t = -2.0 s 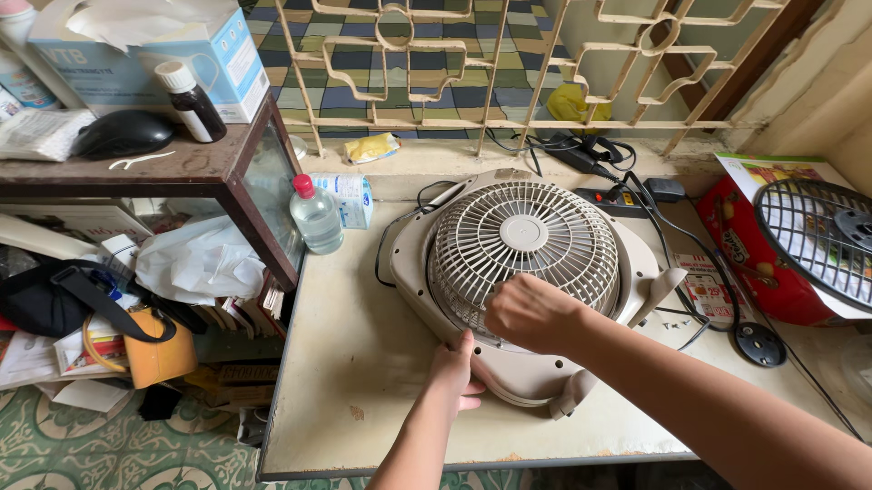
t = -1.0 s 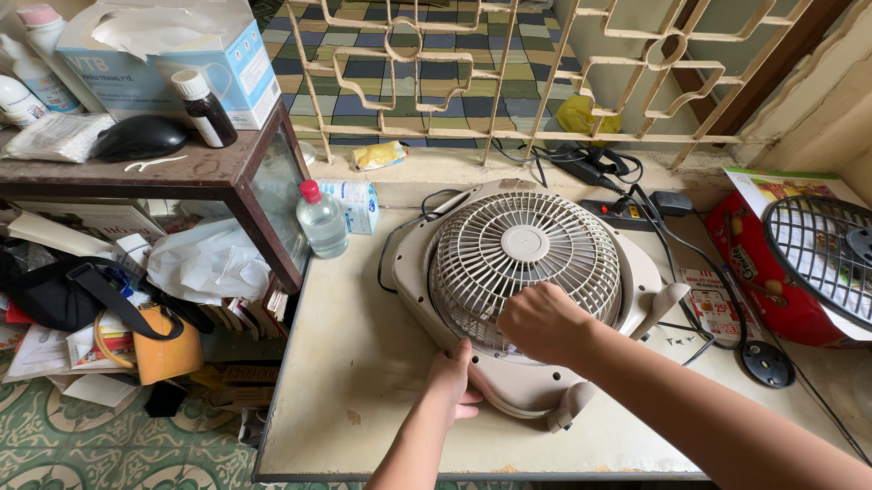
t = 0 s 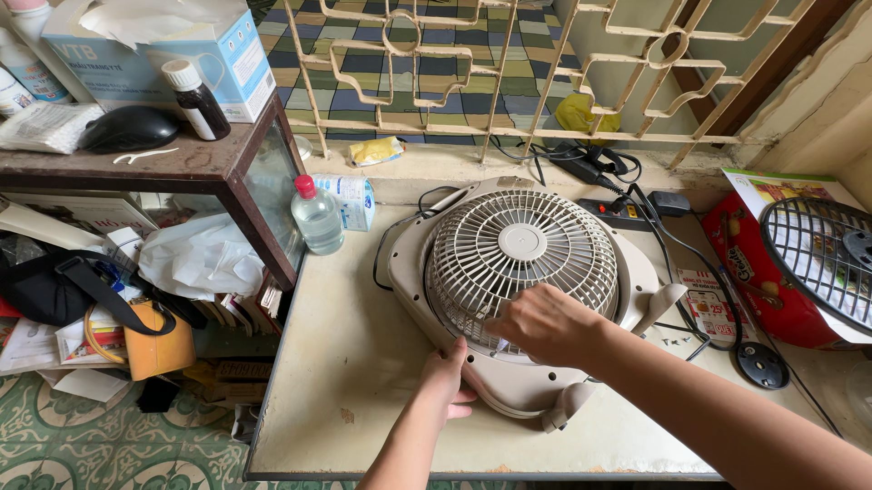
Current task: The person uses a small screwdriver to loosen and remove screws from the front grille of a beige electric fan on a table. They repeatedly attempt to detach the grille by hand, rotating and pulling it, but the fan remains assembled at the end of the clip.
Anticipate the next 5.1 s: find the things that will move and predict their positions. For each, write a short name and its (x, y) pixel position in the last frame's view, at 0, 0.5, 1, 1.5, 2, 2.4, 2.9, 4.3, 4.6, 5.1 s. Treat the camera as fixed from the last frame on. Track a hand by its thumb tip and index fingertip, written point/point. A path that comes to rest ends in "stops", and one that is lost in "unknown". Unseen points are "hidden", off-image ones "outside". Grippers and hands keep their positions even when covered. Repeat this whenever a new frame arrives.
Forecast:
small screwdriver: (495, 340) (495, 342) (495, 341) (495, 339) (494, 338) (497, 340) (494, 338) (635, 227) (631, 241) (632, 248)
left hand: (462, 337)/(452, 350) (463, 338)/(454, 351) (465, 339)/(454, 351) (464, 338)/(456, 350) (464, 337)/(450, 352) (464, 337)/(453, 350) (464, 338)/(455, 349) (459, 327)/(441, 327) stops
right hand: (512, 325)/(494, 323) (509, 328)/(496, 323) (506, 322)/(501, 322) (504, 328)/(488, 317) (500, 323)/(487, 320) (505, 326)/(512, 322) (504, 319)/(507, 319) (631, 240)/(629, 228) (621, 255)/(633, 237) (623, 256)/(633, 247)

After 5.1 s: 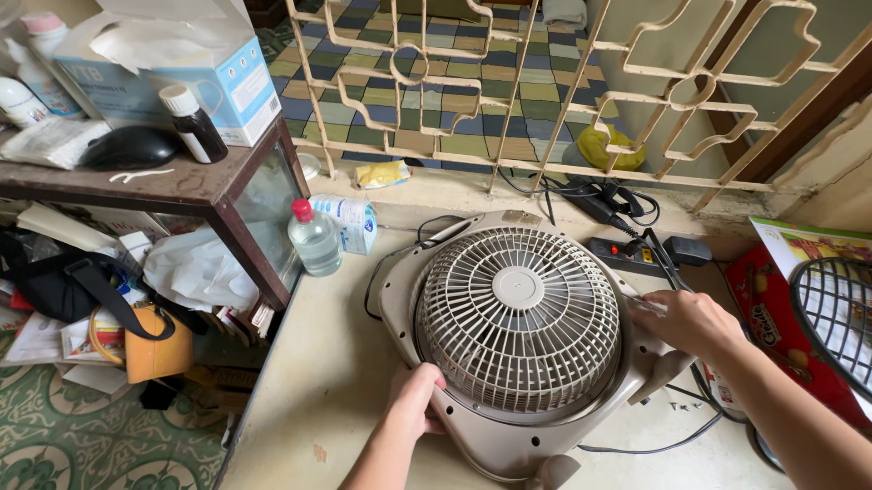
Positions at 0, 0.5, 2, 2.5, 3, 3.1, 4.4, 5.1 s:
beige electric fan: (516, 327) (518, 331) (519, 333) (518, 336) (514, 336) (513, 338) (502, 356) (502, 348)
small screwdriver: (643, 304) (719, 337) (683, 327) (682, 327) (680, 331) (680, 332) (662, 386) (660, 386)
left hand: (441, 381)/(437, 370) (439, 377)/(436, 373) (466, 407)/(425, 394) (465, 408)/(424, 394) (451, 403)/(441, 395) (449, 401)/(441, 396) (417, 402)/(412, 394) (405, 363)/(412, 371)
right hand: (632, 312)/(645, 302) (709, 351)/(715, 362) (659, 370)/(667, 335) (658, 372)/(664, 333) (657, 375)/(655, 331) (655, 375)/(649, 335) (630, 428)/(650, 371) (628, 431)/(654, 379)

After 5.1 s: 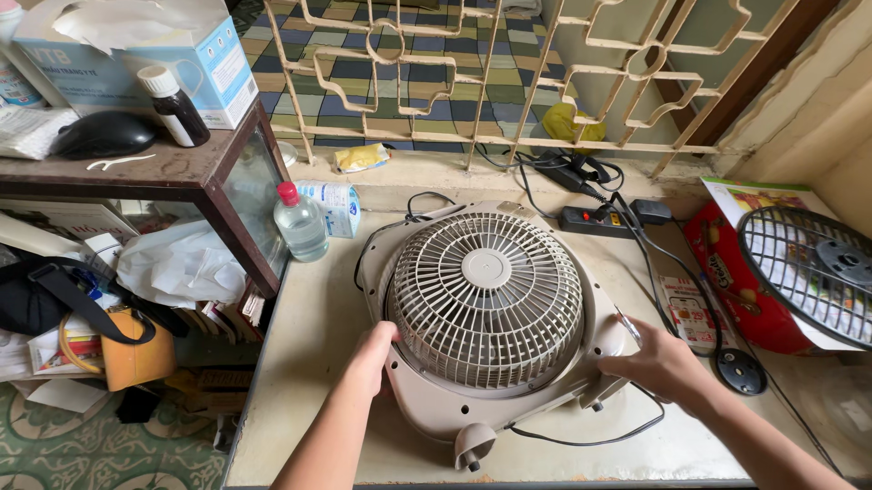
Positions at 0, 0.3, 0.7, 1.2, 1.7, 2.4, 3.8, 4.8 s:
small screwdriver: (628, 325) (646, 291) (606, 275) (589, 269) (588, 279) (584, 271) (631, 241) (626, 253)
left hand: (395, 333)/(402, 342) (384, 315)/(383, 324) (385, 309)/(379, 317) (383, 314)/(371, 323) (381, 314)/(374, 320) (386, 311)/(384, 330) (381, 344)/(381, 358) (388, 357)/(398, 378)
right hand: (603, 367)/(623, 322) (611, 310)/(627, 310) (580, 280)/(586, 295) (578, 286)/(597, 296) (583, 290)/(594, 298) (580, 283)/(590, 286) (615, 262)/(622, 266) (609, 274)/(619, 262)

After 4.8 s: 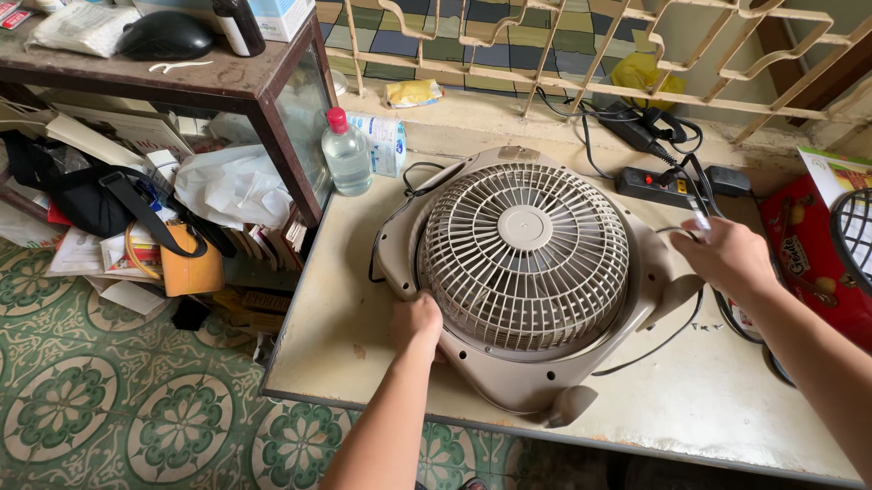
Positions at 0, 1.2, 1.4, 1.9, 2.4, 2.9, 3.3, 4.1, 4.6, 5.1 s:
beige electric fan: (523, 265) (508, 253) (509, 253) (516, 256) stops
small screwdriver: (699, 218) (670, 235) (674, 233) (645, 254) (637, 314) (631, 349) (643, 335) (673, 303) (685, 278) (685, 278)
left hand: (422, 295)/(430, 317) (433, 309)/(412, 326) (437, 311)/(413, 332) (445, 324)/(369, 316) (414, 249)/(360, 222) (406, 256)/(378, 229) (410, 266)/(377, 234) (429, 297)/(380, 261) (436, 305)/(373, 283) (446, 315)/(394, 310)
right hand: (674, 239)/(687, 228) (643, 252)/(672, 257) (640, 251)/(683, 278) (623, 272)/(660, 249) (597, 323)/(651, 303) (595, 359)/(626, 357) (614, 349)/(629, 361) (642, 320)/(653, 319) (652, 297)/(670, 283) (660, 280)/(689, 262)

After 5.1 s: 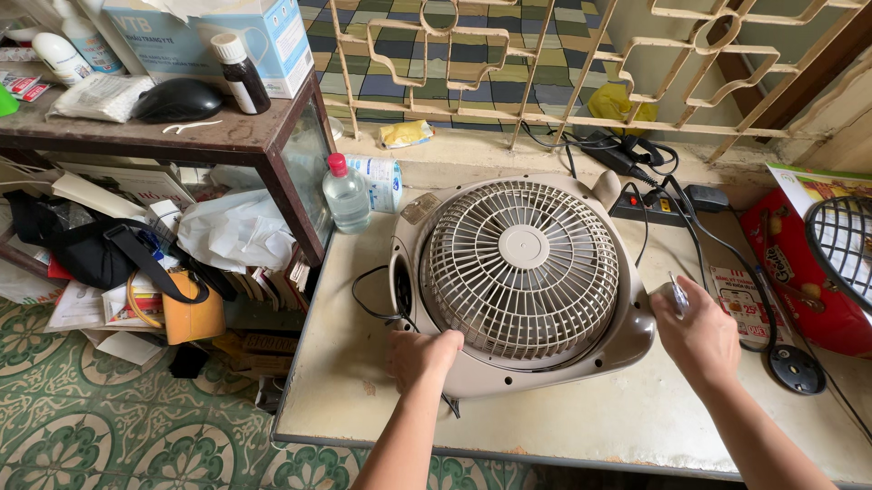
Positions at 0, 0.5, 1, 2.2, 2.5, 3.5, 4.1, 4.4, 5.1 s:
small screwdriver: (679, 294) (615, 269) (540, 283) (555, 303) (560, 308) (604, 351) (598, 344) (586, 344) (596, 333)
left hand: (456, 344)/(404, 343) (467, 354)/(407, 355) (458, 338)/(447, 345) (450, 332)/(455, 340) (399, 315)/(437, 325) (365, 339)/(429, 344) (384, 323)/(436, 332) (415, 319)/(436, 323) (415, 320)/(434, 323)
right hand: (655, 297)/(680, 279) (586, 271)/(616, 241) (517, 297)/(540, 247) (537, 306)/(545, 266) (541, 312)/(546, 266) (592, 338)/(585, 308) (583, 333)/(579, 304) (572, 338)/(568, 299) (582, 327)/(580, 293)

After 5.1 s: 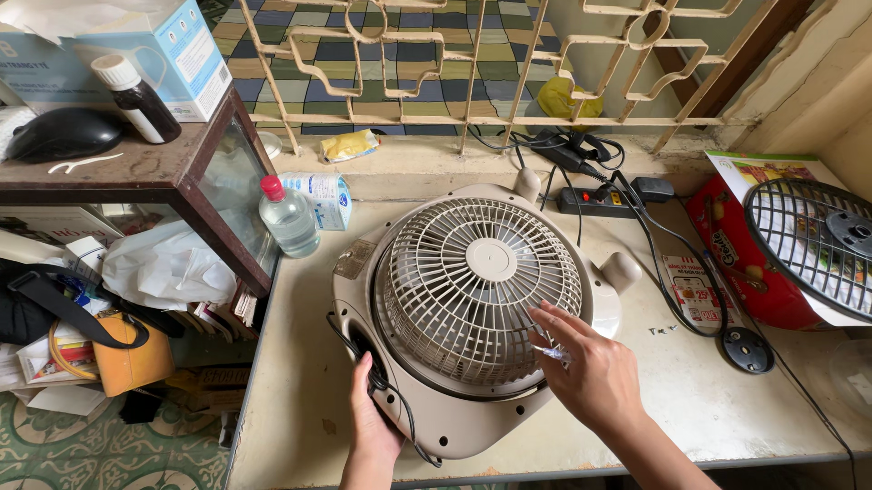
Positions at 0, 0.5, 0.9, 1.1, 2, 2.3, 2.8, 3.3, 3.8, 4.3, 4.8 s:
small screwdriver: (550, 353) (548, 351) (535, 328) (520, 337) (526, 350) (528, 352) (531, 348) (507, 343) (503, 351) (490, 344) (482, 341)
right hand: (536, 347)/(531, 311) (537, 346)/(533, 309) (497, 354)/(517, 278) (488, 385)/(497, 283) (504, 390)/(497, 302) (510, 391)/(502, 306) (515, 386)/(506, 304) (486, 380)/(479, 294) (489, 379)/(486, 295) (483, 384)/(490, 299) (477, 385)/(488, 297)

